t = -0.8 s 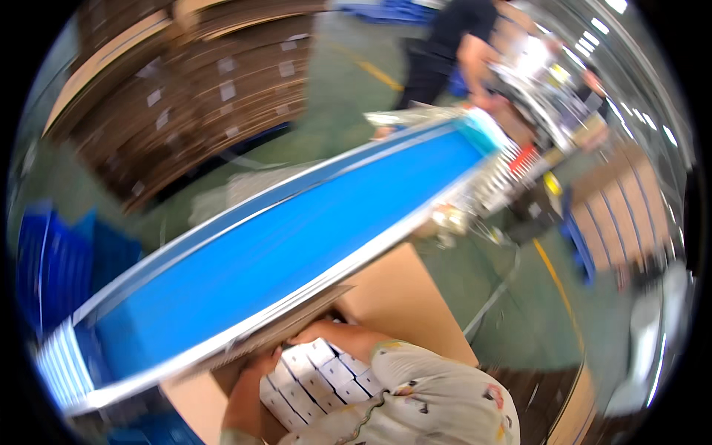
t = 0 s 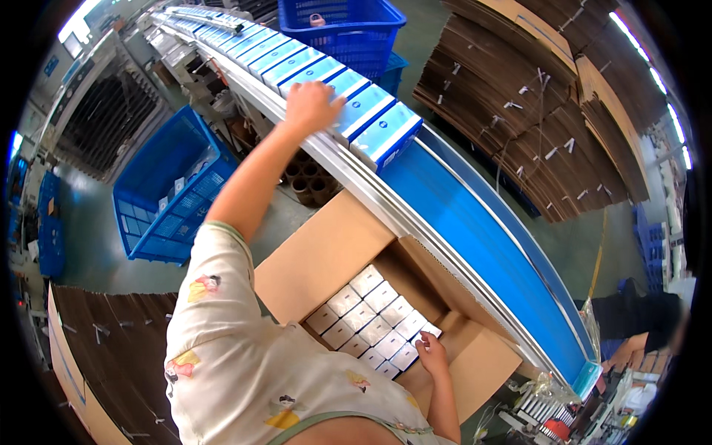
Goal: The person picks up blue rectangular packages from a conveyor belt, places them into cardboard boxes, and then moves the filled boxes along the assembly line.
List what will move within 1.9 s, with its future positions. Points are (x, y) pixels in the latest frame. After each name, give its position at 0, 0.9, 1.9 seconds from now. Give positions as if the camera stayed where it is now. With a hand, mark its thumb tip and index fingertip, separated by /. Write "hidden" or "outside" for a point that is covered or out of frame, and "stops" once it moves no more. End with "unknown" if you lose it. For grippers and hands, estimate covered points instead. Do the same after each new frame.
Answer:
row of five blue tissue packages: (342, 98) (496, 235) (412, 305)
left hand: (340, 98)/(328, 90) (451, 211)/(428, 164) (385, 293)/(382, 273)
right hand: (416, 342)/(421, 333) (516, 267)/(527, 268) (416, 321)/(437, 318)

